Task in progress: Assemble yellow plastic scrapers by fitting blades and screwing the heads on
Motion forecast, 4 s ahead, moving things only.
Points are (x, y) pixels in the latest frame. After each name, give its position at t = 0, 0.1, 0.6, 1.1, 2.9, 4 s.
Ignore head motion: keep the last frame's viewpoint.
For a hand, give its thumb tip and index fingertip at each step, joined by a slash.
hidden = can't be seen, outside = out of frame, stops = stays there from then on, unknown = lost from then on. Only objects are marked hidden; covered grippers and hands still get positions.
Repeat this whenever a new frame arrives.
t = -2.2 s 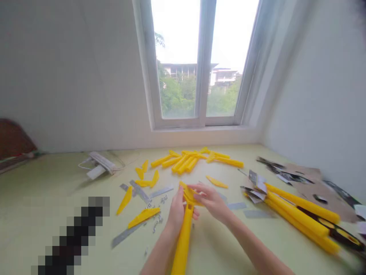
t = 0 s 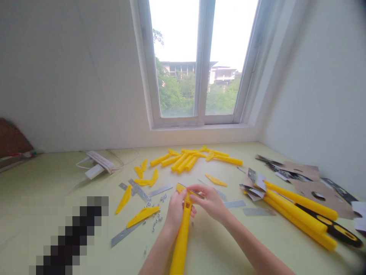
yellow plastic scraper: (183, 228) (183, 228) (184, 226) (182, 226) (163, 213) (182, 232)
left hand: (189, 189)/(190, 194) (190, 189)/(191, 194) (195, 193)/(197, 191) (188, 187)/(192, 192) (178, 179)/(182, 189) (195, 202)/(201, 206)
right hand: (191, 195)/(186, 191) (191, 195)/(186, 192) (192, 194)/(191, 186) (199, 184)/(196, 176) (159, 225)/(148, 219) (190, 195)/(189, 196)

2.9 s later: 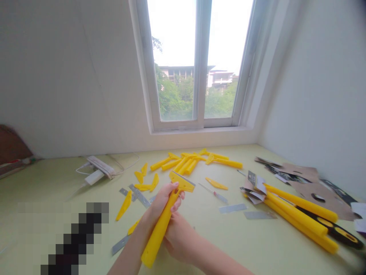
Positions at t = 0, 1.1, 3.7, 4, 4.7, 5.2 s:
yellow plastic scraper: (164, 218) (184, 237) (183, 231) stops
left hand: (179, 183)/(183, 193) (196, 207)/(202, 211) (193, 200)/(201, 221) (189, 196)/(196, 211) (188, 196)/(192, 201) (187, 195)/(191, 200)
right hand: (161, 230)/(150, 224) (191, 199)/(190, 201) unknown

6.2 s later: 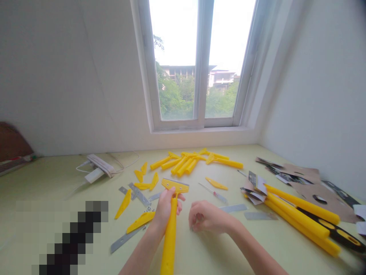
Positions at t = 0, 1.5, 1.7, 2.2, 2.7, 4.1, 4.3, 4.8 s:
yellow plastic scraper: (172, 225) (174, 227) (175, 227) (174, 226) (179, 223) (182, 223) stops
left hand: (177, 187)/(179, 192) (186, 191)/(189, 195) (186, 193)/(189, 199) (185, 192)/(181, 187) (187, 208)/(194, 191) (186, 210)/(195, 193) stops
right hand: (196, 231)/(191, 230) (196, 194)/(194, 198) (194, 196)/(192, 201) (193, 194)/(191, 196) (196, 191)/(193, 194) (197, 189)/(196, 192) stops

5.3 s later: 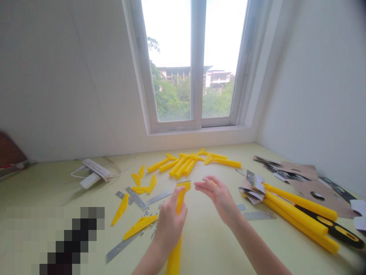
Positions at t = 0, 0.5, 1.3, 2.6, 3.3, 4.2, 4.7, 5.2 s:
yellow plastic scraper: (178, 225) (176, 227) (177, 229) (177, 229) (177, 228) (175, 230) (174, 229) (170, 218)
left hand: (183, 204)/(185, 189) (187, 201)/(186, 187) (190, 206)/(192, 194) (190, 205)/(190, 192) (189, 204)/(189, 189) (187, 206)/(189, 187) (186, 205)/(192, 192) (179, 196)/(178, 185)
right hand: (206, 179)/(204, 179) (196, 190)/(194, 193) (197, 193)/(196, 196) (197, 192)/(194, 195) (196, 192)/(195, 196) (197, 193)/(195, 194) (196, 194)/(194, 192) (212, 193)/(209, 191)

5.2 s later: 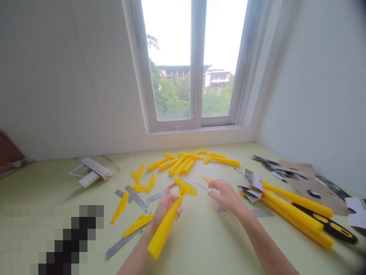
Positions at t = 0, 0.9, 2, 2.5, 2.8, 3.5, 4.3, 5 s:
small clear-handled screwdriver: (211, 192) (202, 186) stops
right hand: (211, 191)/(209, 189) (204, 186)/(203, 188) (204, 186)/(204, 187) (207, 186)/(205, 188) (205, 187)/(205, 188) (208, 185)/(209, 187) stops

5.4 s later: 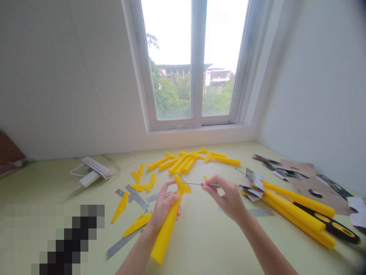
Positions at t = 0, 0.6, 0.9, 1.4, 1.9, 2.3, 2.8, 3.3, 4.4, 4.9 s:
right hand: (206, 187)/(208, 188) (207, 186)/(207, 187) (206, 186)/(209, 190) (208, 185)/(208, 187) (207, 185)/(208, 187) (207, 186)/(208, 186) (207, 186)/(213, 191) (209, 185)/(210, 189) (212, 178)/(214, 182) (210, 183)/(211, 185)

